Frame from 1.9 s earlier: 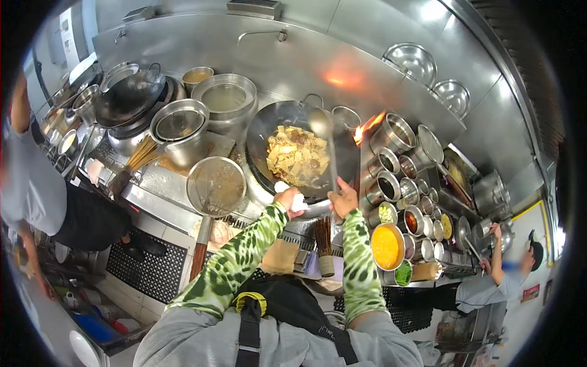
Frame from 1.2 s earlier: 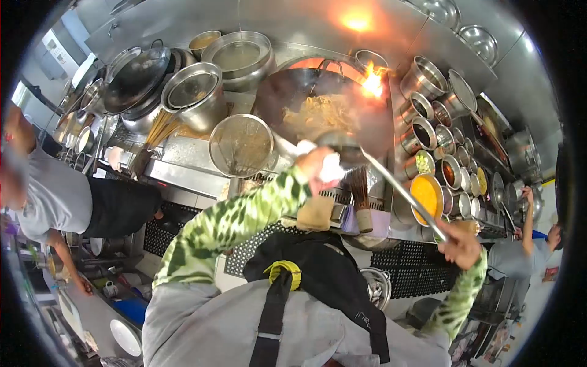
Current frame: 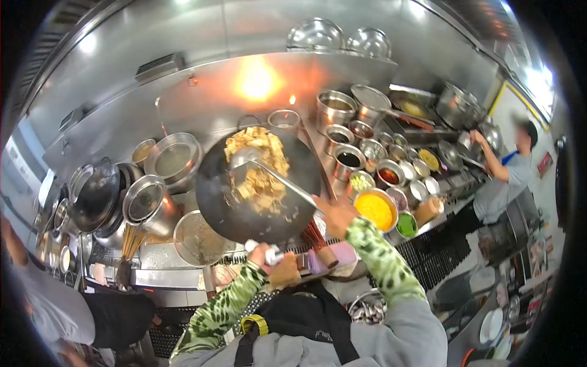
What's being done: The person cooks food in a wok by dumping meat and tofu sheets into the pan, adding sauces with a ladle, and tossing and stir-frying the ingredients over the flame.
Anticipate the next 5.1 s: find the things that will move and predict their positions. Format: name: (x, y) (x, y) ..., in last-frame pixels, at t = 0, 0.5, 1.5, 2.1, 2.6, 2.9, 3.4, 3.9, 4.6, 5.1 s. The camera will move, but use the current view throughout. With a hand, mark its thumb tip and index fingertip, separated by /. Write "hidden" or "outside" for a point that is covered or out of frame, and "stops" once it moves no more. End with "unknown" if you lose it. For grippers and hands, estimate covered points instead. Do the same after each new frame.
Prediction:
black wok with stir-fry: (259, 185) (250, 181) (264, 173) (272, 170) (267, 170) (263, 172) (250, 174) (239, 179) (248, 182) (253, 193)
long steel ladle with wooden handle: (283, 180) (303, 199) (279, 204) (286, 205) (286, 205) (286, 205) (286, 205) (286, 205) (305, 210) (281, 179)
white folded cloth: (268, 253) (262, 225) (259, 217) (259, 219) (257, 218) (259, 219) (260, 217) (261, 215) (261, 226) (269, 255)
bunch of cut green scallions: (406, 225) (406, 225) (406, 225) (405, 222) (406, 220) (415, 209) (302, 126) (219, 188) stops
left hand: (265, 239)/(270, 240) (262, 217)/(266, 219) (257, 207)/(259, 208) (257, 206)/(263, 208) (256, 206)/(260, 208) (257, 207)/(260, 209) (259, 206)/(263, 209) (260, 206)/(264, 208) (259, 215)/(264, 217) (267, 240)/(272, 237)
right hand: (330, 218)/(317, 196) (353, 227)/(339, 208) (317, 244)/(314, 225) (411, 231)/(404, 218) (409, 224)/(409, 217) (415, 213)/(417, 208) (323, 118)/(317, 107) (277, 174)/(276, 153) (352, 246)/(337, 223) (315, 213)/(305, 192)

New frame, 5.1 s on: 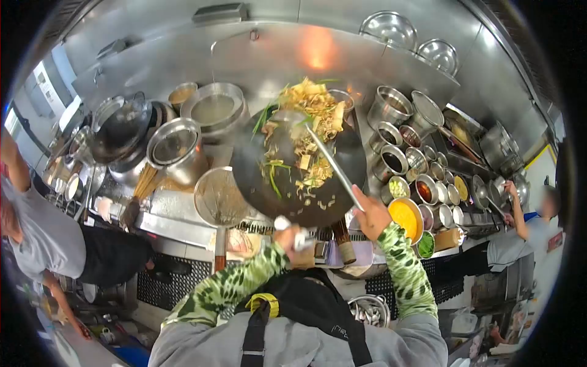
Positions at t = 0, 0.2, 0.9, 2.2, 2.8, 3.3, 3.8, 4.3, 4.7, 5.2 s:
black wok with stir-fry: (298, 167) (295, 161) (291, 150) (299, 155) (306, 174) (302, 155) (293, 154) (297, 159) (297, 153) (307, 154)
long steel ladle with wooden handle: (330, 161) (354, 194) (357, 193) (341, 176) (348, 178) (342, 185) (351, 213) (333, 166) (341, 185) (323, 170)
white folded cloth: (295, 236) (296, 214) (294, 198) (298, 220) (297, 250) (295, 216) (295, 208) (294, 227) (296, 202) (292, 206)
left hand: (299, 220)/(304, 218) (299, 197)/(304, 200) (297, 188)/(301, 191) (301, 212)/(304, 214) (302, 235)/(309, 236) (295, 205)/(299, 207) (301, 195)/(304, 196) (294, 218)/(298, 216) (300, 193)/(303, 197) (296, 197)/(299, 199)
right hand: (359, 207)/(357, 183) (401, 237)/(392, 213) (401, 232)/(396, 211) (377, 215)/(374, 197) (382, 210)/(377, 191) (371, 231)/(373, 212) (387, 251)/(385, 235) (363, 212)/(365, 191) (377, 220)/(375, 201) (358, 207)/(356, 188)

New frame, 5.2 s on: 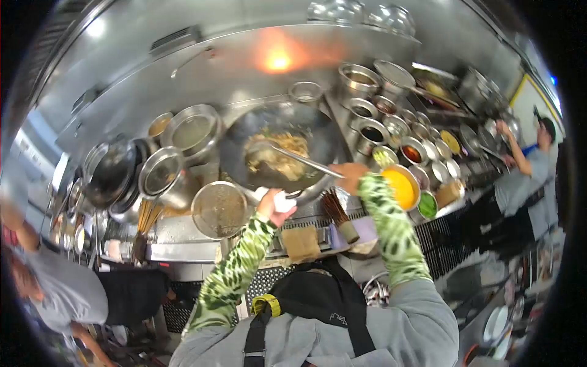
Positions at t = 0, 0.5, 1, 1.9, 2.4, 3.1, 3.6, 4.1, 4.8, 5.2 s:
black wok with stir-fry: (280, 149) (294, 149) (288, 143) (275, 141) (269, 142) (270, 144) (274, 155) (276, 161) (271, 160) (271, 150)
long steel ladle with wooden handle: (303, 160) (304, 192) (306, 196) (322, 159) (311, 152) (317, 158) (314, 160) (312, 149) (307, 153) (316, 162)
white folded cloth: (279, 200) (273, 189) (270, 189) (278, 188) (280, 187) (282, 188) (285, 223) (285, 230) (284, 226) (279, 198)
left hand: (280, 191)/(285, 192) (272, 177)/(279, 179) (270, 175)/(275, 178) (277, 177)/(282, 180) (278, 174)/(283, 178) (281, 181)/(284, 182) (289, 210)/(293, 212) (286, 215)/(290, 212) (284, 215)/(287, 214) (279, 190)/(284, 192)
right hand: (341, 185)/(335, 167) (322, 236)/(328, 219) (324, 237)/(328, 222) (332, 206)/(337, 185) (319, 192)/(323, 172) (353, 193)/(349, 174) (353, 190)/(349, 171) (351, 183)/(346, 164) (351, 184)/(344, 164) (359, 184)/(351, 168)

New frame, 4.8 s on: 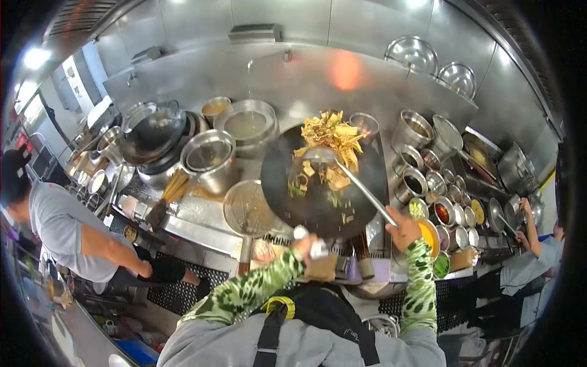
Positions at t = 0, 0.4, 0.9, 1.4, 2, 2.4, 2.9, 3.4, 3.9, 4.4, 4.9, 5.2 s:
black wok with stir-fry: (323, 180) (327, 171) (327, 170) (324, 176) (321, 173) (324, 182) (332, 172) (316, 177) (316, 180) (309, 184) (301, 233) (238, 312)
long steel ladle with wooden handle: (360, 185) (364, 196) (349, 177) (376, 216) (380, 216) (357, 210) (393, 197) (354, 240) (344, 234) (346, 227) (352, 233) (308, 284)
white folded cloth: (314, 245) (320, 218) (320, 227) (324, 219) (323, 222) (317, 243) (308, 237) (305, 237) (301, 238) (309, 240) (308, 285) (290, 362)
left hand: (318, 234)/(321, 235) (323, 211)/(326, 214) (323, 220)/(326, 220) (328, 209)/(330, 212) (328, 208)/(331, 210) (322, 230)/(327, 232) (317, 241)/(309, 231) (312, 232)/(313, 235) (309, 230)/(309, 233) (316, 233)/(317, 234) (311, 276)/(317, 278) (293, 358)/(299, 353)
right hand: (390, 226)/(390, 206) (396, 228)/(393, 211) (380, 216)/(381, 199) (415, 246)/(412, 228) (419, 247)/(416, 233) (378, 254)/(375, 230) (397, 216)/(397, 215) (364, 271)/(354, 269) (348, 270)/(344, 268) (381, 243)/(366, 257) (385, 241)/(372, 241) (359, 293)/(336, 289)

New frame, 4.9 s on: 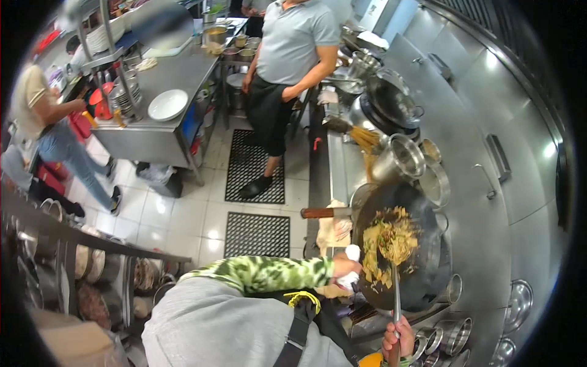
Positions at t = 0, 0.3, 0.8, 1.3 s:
black wok with stir-fry: (400, 248) (327, 209) (177, 177) (145, 166)
long steel ladle with wooden handle: (396, 294) (357, 267) (230, 205) (200, 102)
white folded cloth: (349, 269) (267, 268) (178, 247) (164, 223)
left hand: (362, 268)/(356, 276) (274, 271)/(278, 276) (180, 242)/(184, 240) (162, 215)/(166, 214)
right hand: (400, 322)/(396, 312) (372, 309)/(364, 291) (244, 215)/(233, 210) (214, 100)/(206, 102)

